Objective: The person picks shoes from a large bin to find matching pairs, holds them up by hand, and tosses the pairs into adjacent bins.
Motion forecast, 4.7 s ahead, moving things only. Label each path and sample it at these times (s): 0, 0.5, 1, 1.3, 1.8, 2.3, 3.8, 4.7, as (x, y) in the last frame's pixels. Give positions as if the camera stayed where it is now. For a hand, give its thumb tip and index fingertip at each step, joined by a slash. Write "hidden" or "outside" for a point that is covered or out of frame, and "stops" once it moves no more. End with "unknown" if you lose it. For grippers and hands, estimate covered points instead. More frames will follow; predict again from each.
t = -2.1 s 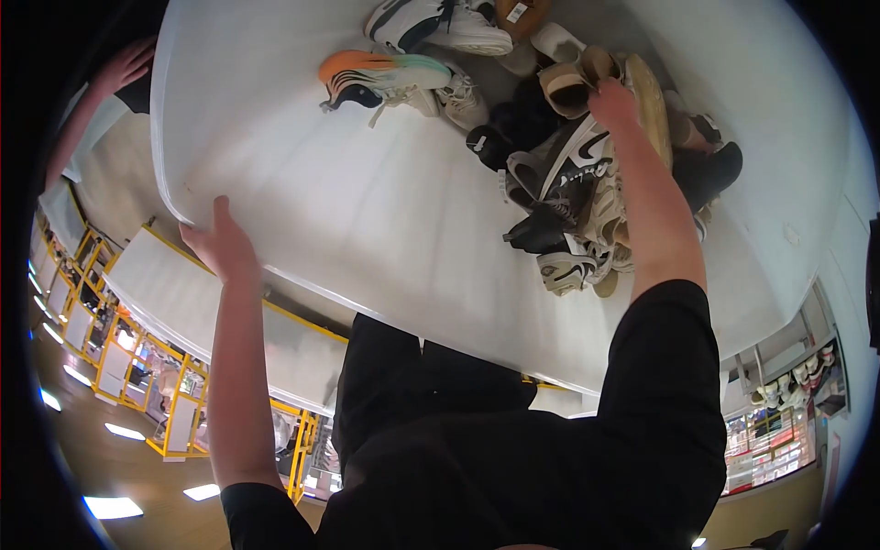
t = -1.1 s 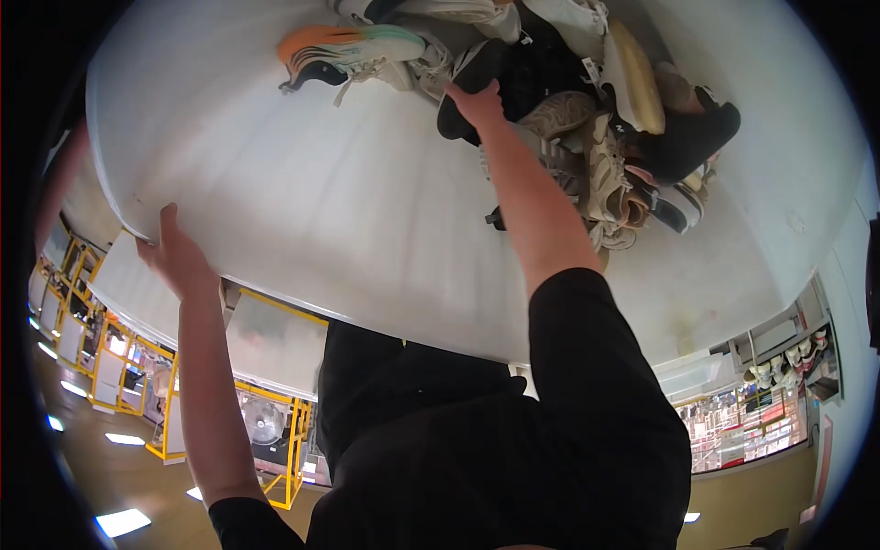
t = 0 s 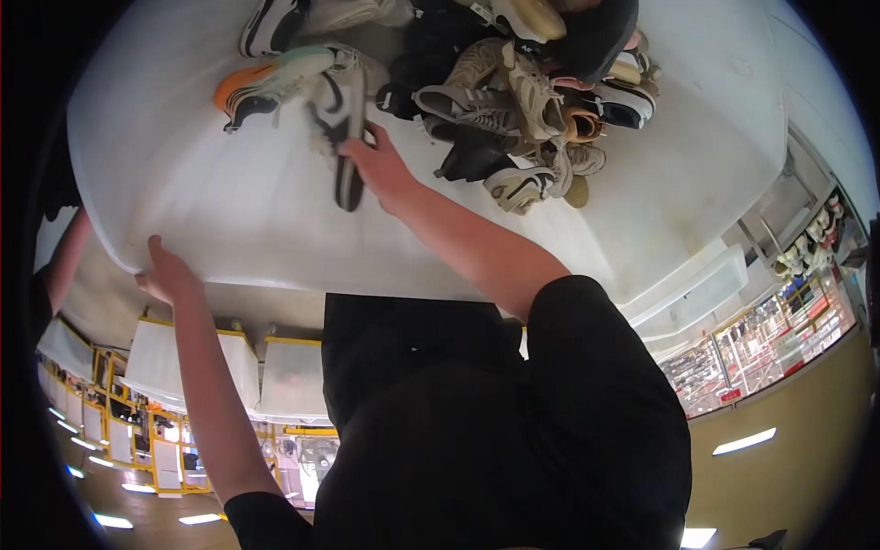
black and white Nike sneaker: (341, 135) (314, 27) stops
chunky black lace-up sneaker: (401, 94) (401, 94) (401, 94) (401, 94) (396, 83) (397, 104) (226, 392) outside
chunky black lace-up sneaker: (426, 58) (426, 58) (427, 33) (423, 39) (418, 62) (415, 71) (327, 450) (437, 539)
gray three-stripe sneaker: (467, 109) (433, 97) (461, 97) stops
left hand: (156, 232)/(144, 259) (152, 227)/(140, 250) (157, 237)/(148, 242) (171, 240)/(154, 245) (167, 250)/(158, 257) (162, 241)/(153, 244) (225, 425)/(234, 397) (368, 524)/outside
right hand: (341, 148)/(358, 127) (426, 68)/(436, 59) (401, 50)/(441, 43) (401, 53)/(433, 43) (383, 87)/(418, 82) (408, 78)/(404, 86) (383, 463)/(364, 432) (400, 521)/(463, 499)

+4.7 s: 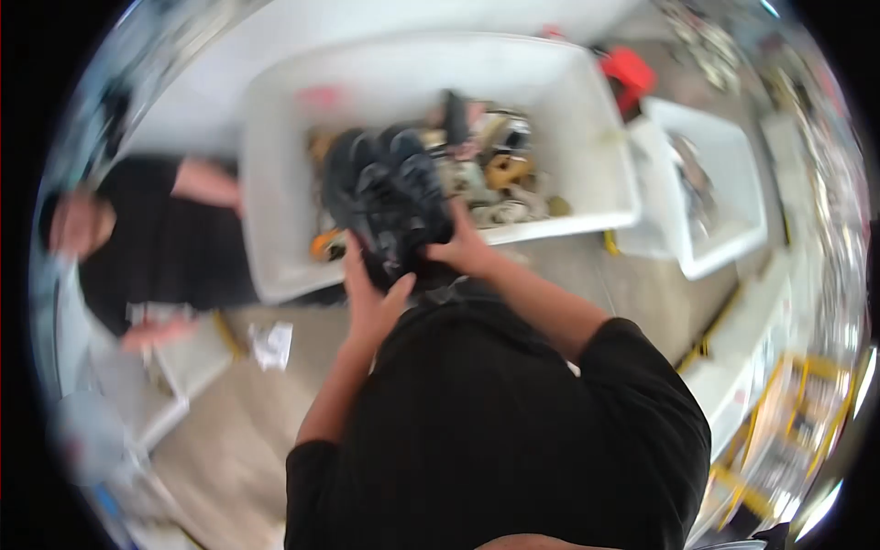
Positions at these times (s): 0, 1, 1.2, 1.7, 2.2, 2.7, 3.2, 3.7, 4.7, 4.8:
black sneaker with gray trim: hidden (403, 172) (403, 172) (405, 184) (396, 179) (348, 206) (362, 249) (355, 254) (471, 195) (493, 200)
black sneaker with gray trim: hidden (418, 167) (418, 167) (422, 172) (404, 160) (373, 192) (393, 231) (410, 230) (505, 195) (510, 208)
left hand: (402, 277)/(349, 234) (341, 241)/(334, 238) (316, 240)/(309, 240) (307, 253)/(309, 254) (311, 247)/(310, 247) (321, 235)/(308, 233) (379, 276)/(347, 260) (335, 279)/(351, 276) (491, 274)/(481, 241) (486, 266)/(479, 226)
right hand: (423, 252)/(439, 193) (582, 149)/(578, 154) (449, 179)/(450, 179) (401, 185)/(408, 176) (400, 162)/(397, 169) (371, 227)/(386, 213) (411, 261)/(401, 243) (441, 260)/(431, 242) (486, 262)/(500, 210) (498, 259)/(492, 244)

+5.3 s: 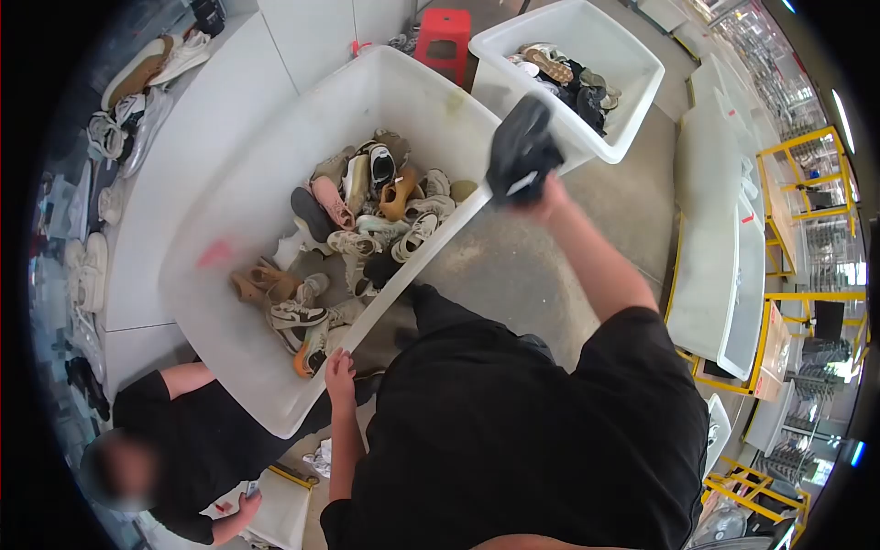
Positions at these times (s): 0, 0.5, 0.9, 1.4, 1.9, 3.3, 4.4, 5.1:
orange and mint running shoe: (314, 349) (314, 349) (314, 349) (314, 349) (314, 349) (314, 349) (300, 326) (268, 279)
beige chunky sneaker: (353, 243) (353, 243) (353, 243) (353, 243) (353, 243) (385, 203) (327, 261) (327, 261)
left hand: (344, 354)/(342, 346) (294, 380)/(296, 359) (306, 465)/(291, 433) (354, 504)/(355, 478) (298, 355)/(295, 343) (291, 379)/(298, 382) stops
right hand: (541, 156)/(513, 161) (418, 236)/(421, 233) (406, 284)/(411, 276) (412, 274)/(423, 272) (417, 260)/(418, 251) (389, 206)/(391, 208) (310, 282)/(315, 297) (338, 252)/(334, 242)

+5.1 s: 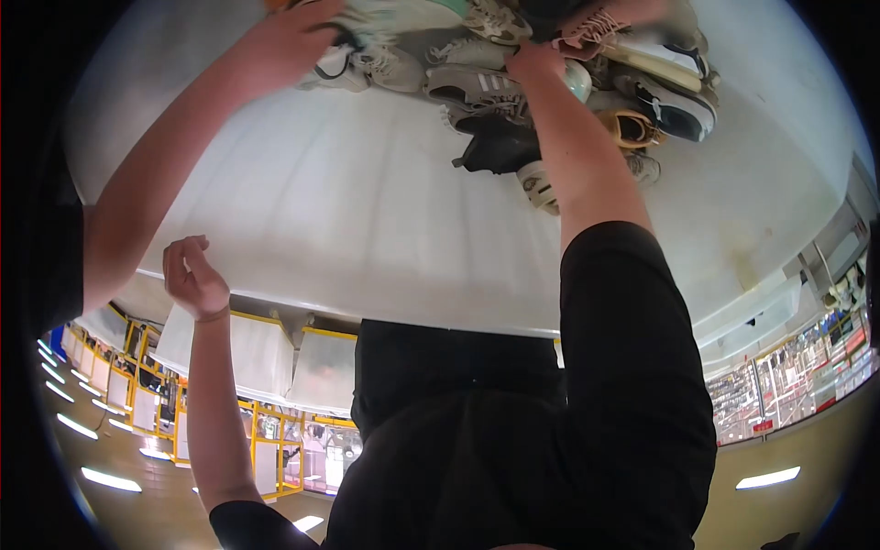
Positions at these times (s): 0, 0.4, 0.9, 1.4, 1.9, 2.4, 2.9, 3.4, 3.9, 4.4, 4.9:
orange and mint running shoe: (378, 16) (378, 16) (378, 16) (240, 194) (238, 467) (286, 481) (329, 456) (370, 464) hidden hidden hidden
orange and mint running shoe: (567, 77) (546, 77) (533, 201) (562, 207) (649, 410) (282, 504) (322, 472) (354, 452) hidden hidden hidden
left hand: (190, 242)/(201, 245) (187, 240)/(196, 240) (285, 277)/(283, 216) (182, 419)/(174, 348) outside (322, 536)/(303, 527) (343, 500)/(333, 492) (371, 485)/(362, 480) (354, 449)/(356, 440) (357, 405)/(349, 387) (215, 271)/(200, 259)
right hand: (511, 48)/(528, 30) (553, 88)/(560, 69) (633, 318)/(609, 226) (621, 407)/(598, 360) outside outside (373, 524)/(350, 529) (377, 505)/(359, 503) (374, 492)/(356, 487) (491, 411)/(502, 392) (603, 211)/(610, 196)

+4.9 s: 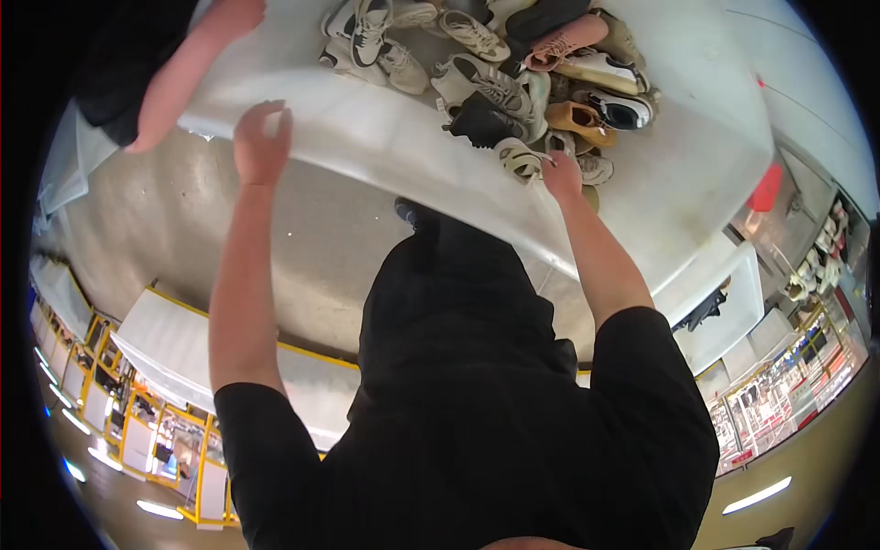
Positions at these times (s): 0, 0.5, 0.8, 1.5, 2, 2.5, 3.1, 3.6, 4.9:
gray three-stripe sneaker: (484, 82) (483, 87) (476, 85) (474, 79) (394, 118) (399, 152) (391, 127) (461, 159) (611, 272)
gray three-stripe sneaker: hidden hidden (460, 101) (474, 92) (472, 99) (464, 175) (547, 232) (610, 467) (684, 424)
left hand: (287, 110)/(279, 101) (274, 104)/(280, 110) (277, 100)/(282, 110) (287, 94)/(291, 99) (309, 85)/(306, 83) (372, 214)/(355, 164) (315, 282)/(283, 205) (334, 478)/(221, 526) (478, 518)/outside
right hand: (545, 156)/(551, 150) (456, 59)/(463, 51) (458, 77)/(456, 54) (474, 85)/(470, 82) (448, 139)/(423, 144) (437, 235)/(478, 210) (470, 316)/(534, 266) (376, 446)/(487, 345) (510, 430)/(606, 369)

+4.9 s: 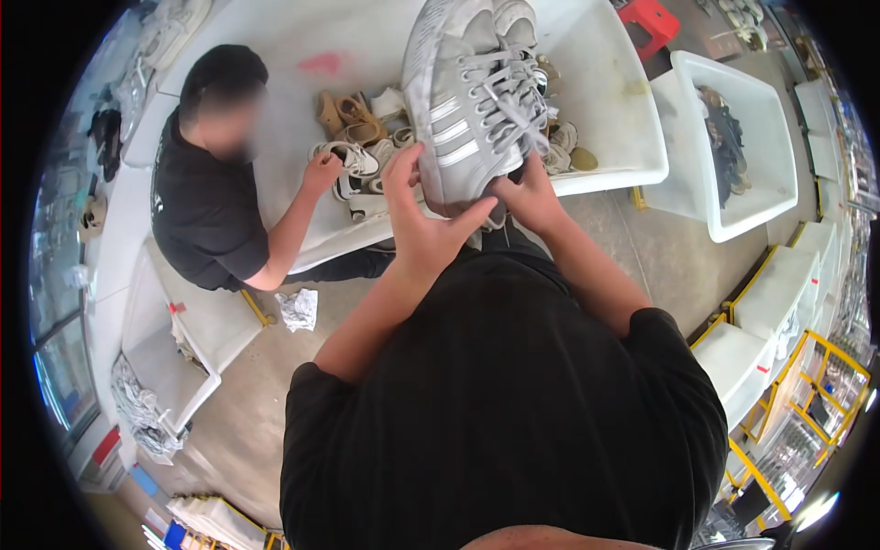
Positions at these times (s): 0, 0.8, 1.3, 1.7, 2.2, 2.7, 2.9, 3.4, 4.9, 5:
black and white Nike sneaker: (346, 158) (346, 158) (346, 158) (346, 158) (346, 158) (346, 158) (346, 158) (406, 177) (343, 259) (347, 279)
black and white Nike sneaker: (511, 166) (511, 166) (511, 166) (511, 166) (511, 166) (511, 166) (511, 166) (510, 164) (419, 149) (386, 158)
gray three-stripe sneaker: (454, 107) (549, 161) (690, 109) hidden hidden hidden hidden hidden hidden hidden
gray three-stripe sneaker: (518, 89) (567, 181) (705, 120) hidden hidden hidden hidden hidden hidden hidden
left hand: (480, 196)/(424, 146) (448, 191)/(435, 166) (405, 226)/(397, 215) (393, 220)/(381, 214) (387, 204)/(382, 202) (404, 191)/(399, 194) (408, 175)/(400, 165) (378, 157)/(392, 144) (346, 310)/(364, 257) (359, 336)/(370, 280)
right hand: (486, 178)/(503, 129) (553, 188)/(531, 192) (733, 144)/(713, 152) (505, 183)/(506, 168) (522, 178)/(527, 176) (511, 179)/(510, 178) (514, 173)/(515, 169) (507, 157)/(505, 156) (490, 189)/(457, 175) (452, 160)/(419, 164)

